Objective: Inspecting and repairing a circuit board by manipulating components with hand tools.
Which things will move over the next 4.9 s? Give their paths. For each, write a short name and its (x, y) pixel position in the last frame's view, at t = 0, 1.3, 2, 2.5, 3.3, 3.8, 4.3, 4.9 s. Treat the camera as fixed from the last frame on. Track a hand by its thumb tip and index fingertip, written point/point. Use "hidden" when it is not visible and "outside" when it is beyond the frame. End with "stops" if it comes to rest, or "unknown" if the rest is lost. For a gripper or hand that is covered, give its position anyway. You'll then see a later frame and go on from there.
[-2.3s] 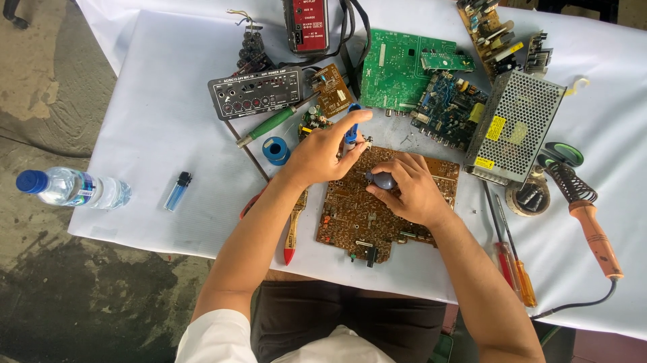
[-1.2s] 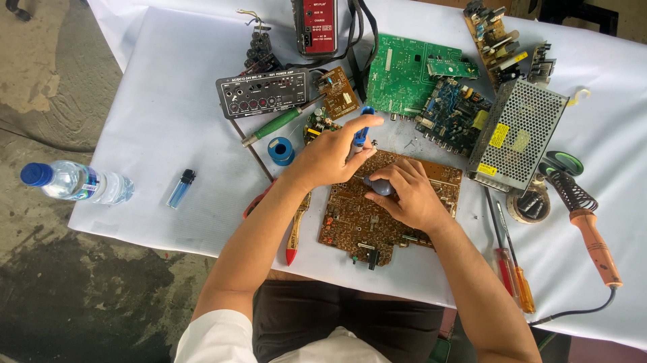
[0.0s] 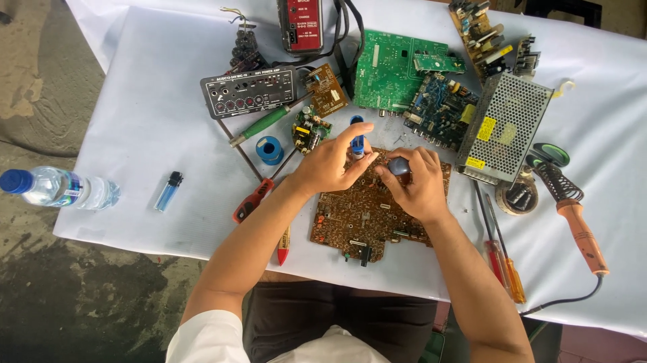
left hand: (368, 159)/(376, 126) (374, 160)/(374, 132) (375, 164)/(379, 135) (370, 160)/(379, 135) (373, 160)/(370, 123) (370, 156)/(367, 121) (372, 156)/(367, 121) (377, 165)/(370, 107)

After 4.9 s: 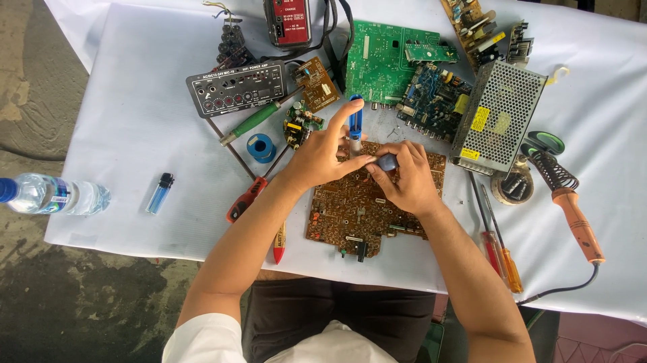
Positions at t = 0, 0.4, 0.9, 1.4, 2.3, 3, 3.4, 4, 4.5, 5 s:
blue desoldering pump: (355, 131) (357, 136) (350, 135) (354, 136) (354, 140) (358, 140) (353, 140) (356, 144) (360, 150) (361, 149)
grey-handled hand tool: (386, 162) (385, 163) (384, 165) (384, 165) (385, 169) (371, 182) (371, 182) (378, 183) (387, 184) (389, 184)
left hand: (370, 159)/(361, 101) (366, 155)/(365, 112) (358, 152)/(358, 115) (362, 154)/(362, 116) (360, 159)/(364, 116) (359, 157)/(367, 119) (357, 156)/(363, 113) (360, 165)/(364, 118) (370, 171)/(371, 121) (372, 168)/(366, 118)
right hand: (369, 166)/(379, 153) (367, 167)/(378, 154) (368, 168)/(378, 155) (368, 169)/(378, 156) (369, 174)/(379, 160) (356, 189)/(362, 176) (358, 189)/(361, 176) (364, 190)/(367, 178) (373, 190)/(376, 183) (376, 188)/(378, 183)

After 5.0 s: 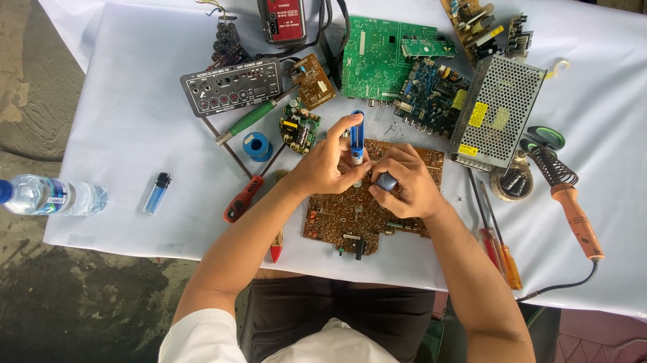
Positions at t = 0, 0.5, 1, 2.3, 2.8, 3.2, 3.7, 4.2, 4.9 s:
blue desoldering pump: (357, 146) (358, 146) (364, 158) (361, 153) (360, 149) (361, 151) (364, 154) (366, 157) (365, 159)
left hand: (368, 166)/(361, 115) (369, 167)/(363, 117) (368, 180)/(375, 132) (366, 174)/(373, 127) (364, 170)/(368, 123) (365, 170)/(369, 126) (369, 175)/(370, 130) (371, 177)/(376, 132) (369, 177)/(380, 138)

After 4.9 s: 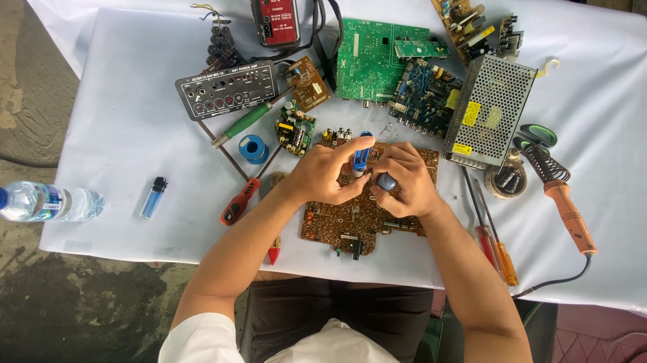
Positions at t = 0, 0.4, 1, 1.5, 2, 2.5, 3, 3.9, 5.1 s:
left hand: (364, 177)/(375, 139) (363, 178)/(371, 135) (365, 177)/(368, 133) (365, 176)/(370, 133) (366, 177)/(371, 132) (366, 176)/(372, 132) (364, 177)/(369, 129) (359, 181)/(366, 128) (357, 179)/(368, 133)
right hand: (372, 186)/(374, 180) (368, 193)/(371, 185) (370, 188)/(373, 180) (372, 188)/(373, 179) (372, 187)/(371, 179) (369, 189)/(370, 177) (365, 194)/(370, 177) (356, 202)/(364, 177) (361, 194)/(362, 185)

